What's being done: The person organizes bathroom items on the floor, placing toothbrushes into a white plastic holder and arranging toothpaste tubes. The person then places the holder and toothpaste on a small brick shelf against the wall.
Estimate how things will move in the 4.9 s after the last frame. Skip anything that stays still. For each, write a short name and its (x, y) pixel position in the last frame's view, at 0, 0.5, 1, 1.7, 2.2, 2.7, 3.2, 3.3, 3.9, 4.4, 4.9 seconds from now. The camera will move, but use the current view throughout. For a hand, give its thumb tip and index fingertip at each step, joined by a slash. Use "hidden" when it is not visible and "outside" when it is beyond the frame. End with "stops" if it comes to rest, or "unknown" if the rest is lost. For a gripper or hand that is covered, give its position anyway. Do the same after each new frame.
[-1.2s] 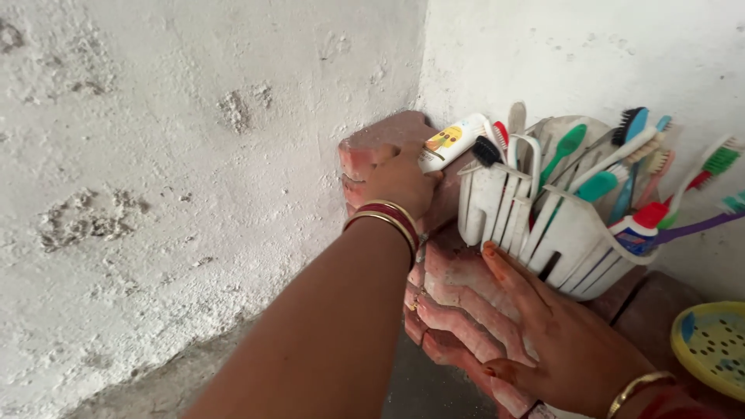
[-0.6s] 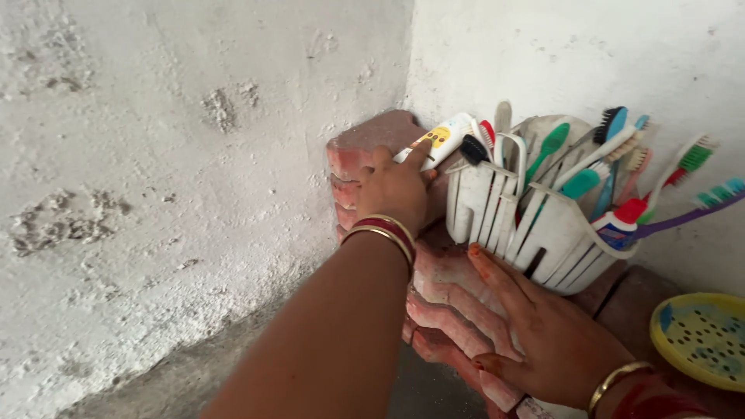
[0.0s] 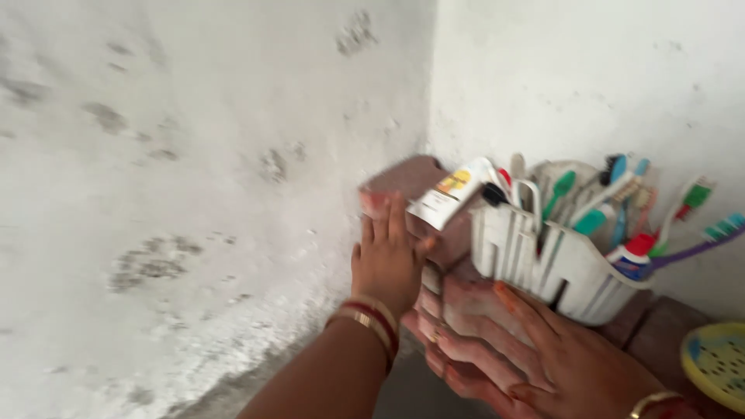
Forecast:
left hand: (433, 239)/(395, 194) (329, 414)/(305, 315) outside outside outside outside outside outside outside unknown
right hand: (505, 380)/(506, 292) (512, 383)/(527, 287) outside outside outside outside outside outside outside outside outside

